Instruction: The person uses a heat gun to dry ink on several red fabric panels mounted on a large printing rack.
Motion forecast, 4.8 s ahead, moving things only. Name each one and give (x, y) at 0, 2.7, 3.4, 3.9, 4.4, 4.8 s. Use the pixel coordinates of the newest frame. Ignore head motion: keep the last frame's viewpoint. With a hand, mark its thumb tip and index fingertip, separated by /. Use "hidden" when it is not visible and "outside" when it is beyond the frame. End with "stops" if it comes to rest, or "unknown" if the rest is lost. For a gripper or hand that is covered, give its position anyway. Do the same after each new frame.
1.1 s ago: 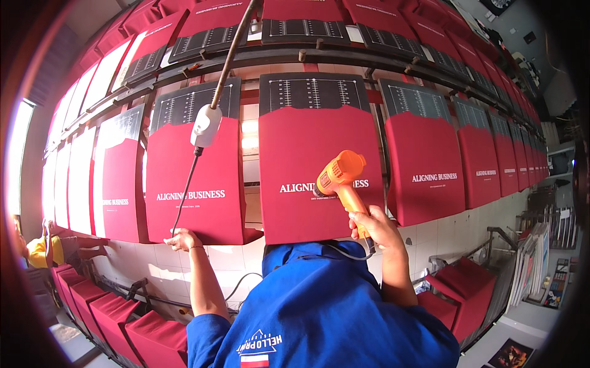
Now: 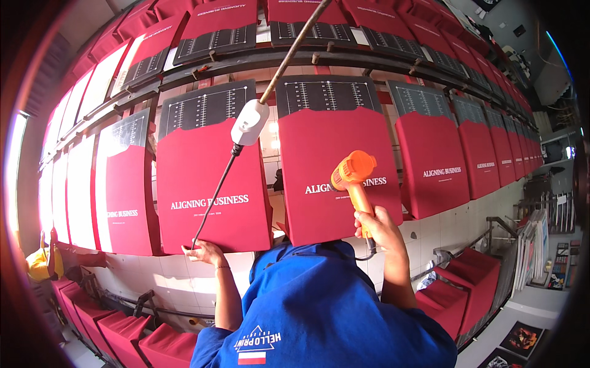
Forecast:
orange heat gun: (354, 180) (362, 190) (390, 190) (387, 191) (354, 192) (264, 190)
power cord with white socket: (250, 122) (298, 103) (298, 103) (298, 103) (298, 103) (306, 83)
left hand: (193, 240)/(182, 247) (508, 341)/(534, 325) (488, 352)/(507, 341) (507, 334)/(512, 329) (306, 165)/(324, 160) (173, 210)/(173, 213)
right hand: (358, 213)/(357, 216) (376, 220)/(373, 223) (401, 219)/(398, 222) (399, 218)/(394, 218) (370, 223)/(367, 225) (275, 228)/(277, 230)

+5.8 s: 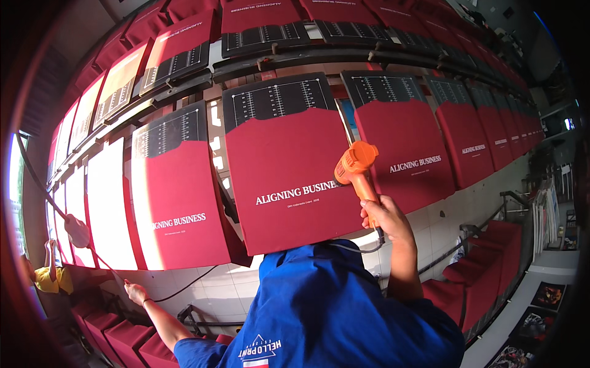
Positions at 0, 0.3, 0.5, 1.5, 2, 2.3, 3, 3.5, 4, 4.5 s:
orange heat gun: (357, 171) (363, 173) (360, 176) (345, 177) (333, 180) (323, 181) (307, 183) (298, 185) (286, 188) (276, 188)
power cord with white socket: (77, 231) (81, 168) (95, 182) (139, 156) (143, 149) (134, 141) (143, 149) (147, 139) (148, 125) (166, 138)
left hand: (124, 278)/(127, 280) (122, 276)/(123, 279) (126, 271)/(126, 273) (142, 251)/(141, 251) (148, 253)/(143, 253) stops
right hand: (364, 202)/(363, 206) (370, 204)/(367, 208) (368, 206)/(367, 211) (348, 210)/(348, 214) (341, 211)/(340, 216) (332, 213)/(333, 218) (321, 215)/(323, 218) (311, 217)/(314, 220) (299, 220)/(304, 223) (291, 219)/(297, 222)

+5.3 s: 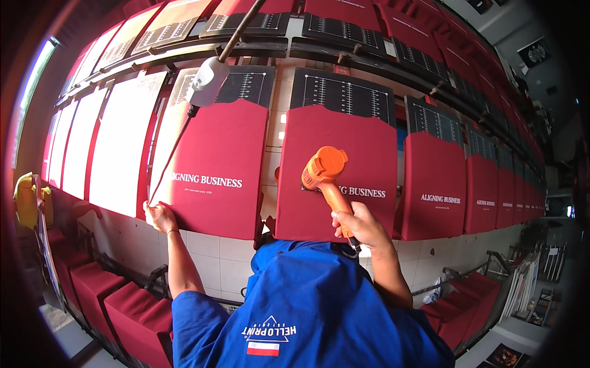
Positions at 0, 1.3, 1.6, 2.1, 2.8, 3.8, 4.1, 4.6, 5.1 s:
orange heat gun: (325, 178) (391, 203) (380, 200) (302, 188) (238, 174) (226, 176) (219, 173) (209, 172) (200, 172)
power cord with white socket: (207, 82) (189, 78) (194, 85) (66, 138) (82, 123) (116, 98) (118, 85) (123, 90) (122, 88)
left hand: (157, 204)/(149, 201) (159, 196)/(148, 197) (154, 200)/(148, 200) (99, 208)/(101, 210) (89, 194)/(91, 198) (105, 190)/(101, 196) stops
right hand: (335, 212)/(336, 216) (389, 235)/(385, 237) (382, 232)/(378, 237) (309, 225)/(309, 231) (229, 207)/(233, 211) (219, 211)/(224, 215) (209, 208)/(216, 212) (202, 207)/(207, 212) (196, 205)/(204, 210)

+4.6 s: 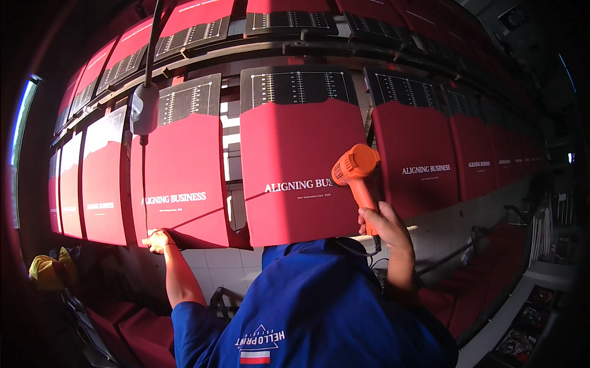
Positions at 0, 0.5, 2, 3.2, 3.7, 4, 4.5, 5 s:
orange heat gun: (356, 175) (346, 176) (310, 181) (284, 184) (274, 182) (272, 182) (312, 197) (353, 193)
power cord with white socket: (145, 109) (142, 108) (191, 76) (223, 71) (213, 59) (221, 69) (190, 55) (171, 75)
left hand: (148, 230)/(143, 241) (148, 232)/(144, 242) (139, 231)/(136, 229) (139, 231)/(138, 230) (139, 231)/(138, 230) (139, 230)/(138, 229) (138, 229)/(137, 230) (132, 237)/(134, 239)
right hand: (362, 209)/(360, 214) (358, 209)/(356, 213) (318, 215)/(319, 219) (293, 219)/(298, 223) (283, 220)/(289, 224) (282, 219)/(288, 222) (321, 233)/(321, 236) (353, 228)/(352, 230)

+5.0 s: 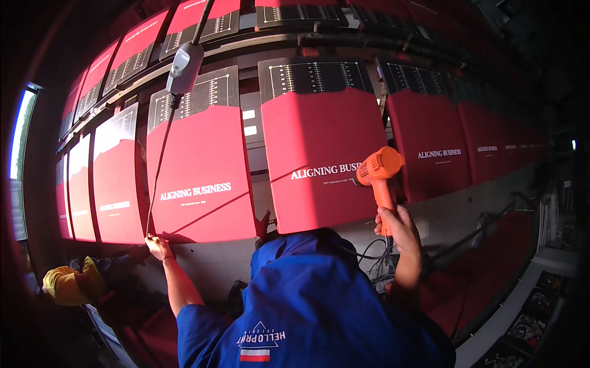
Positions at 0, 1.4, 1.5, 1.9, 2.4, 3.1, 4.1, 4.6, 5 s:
orange heat gun: (379, 176) (211, 180) (216, 183) (218, 187) (204, 184) (189, 184) (172, 187) (165, 190) (159, 191)
power cord with white socket: (184, 69) (178, 71) (196, 69) (175, 56) (182, 58) (196, 59) (207, 57) (216, 51) (242, 51)
left hand: (150, 233)/(152, 235) (119, 244)/(123, 252) (122, 236)/(126, 245) (122, 236)/(125, 247) (121, 235)/(124, 246) (121, 237)/(125, 247) (121, 233)/(126, 245) (129, 237)/(128, 239) (132, 235)/(130, 236)
right hand: (381, 208)/(379, 212) (212, 213)/(218, 215) (217, 215)/(223, 218) (221, 220)/(226, 221) (208, 218)/(213, 221) (195, 219)/(200, 221) (178, 217)/(184, 220) (169, 219)/(174, 221) (165, 220)/(170, 222)

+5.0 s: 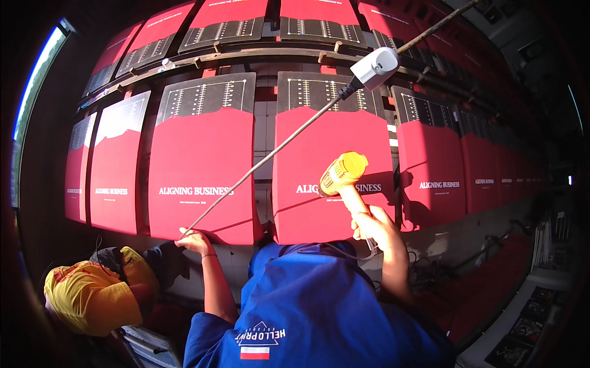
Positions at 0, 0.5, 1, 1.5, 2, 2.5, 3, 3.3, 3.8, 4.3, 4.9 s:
orange heat gun: (344, 182) (334, 182) (327, 179) (318, 178) (319, 178) (349, 194) (382, 196) (366, 194) (366, 195) (347, 196) (377, 197)
power cord with white socket: (374, 68) (374, 62) (390, 67) (392, 61) (391, 61) (389, 60) (375, 53) (376, 55) (378, 57) (373, 61) (372, 58)
right hand: (357, 214)/(354, 216) (345, 213)/(344, 217) (336, 213)/(338, 218) (327, 214)/(329, 217) (328, 213)/(331, 217) (358, 229)/(355, 231) (384, 226)/(381, 230) (371, 227)/(368, 230) (373, 227)/(369, 228) (358, 230)/(355, 232) (381, 226)/(377, 226)

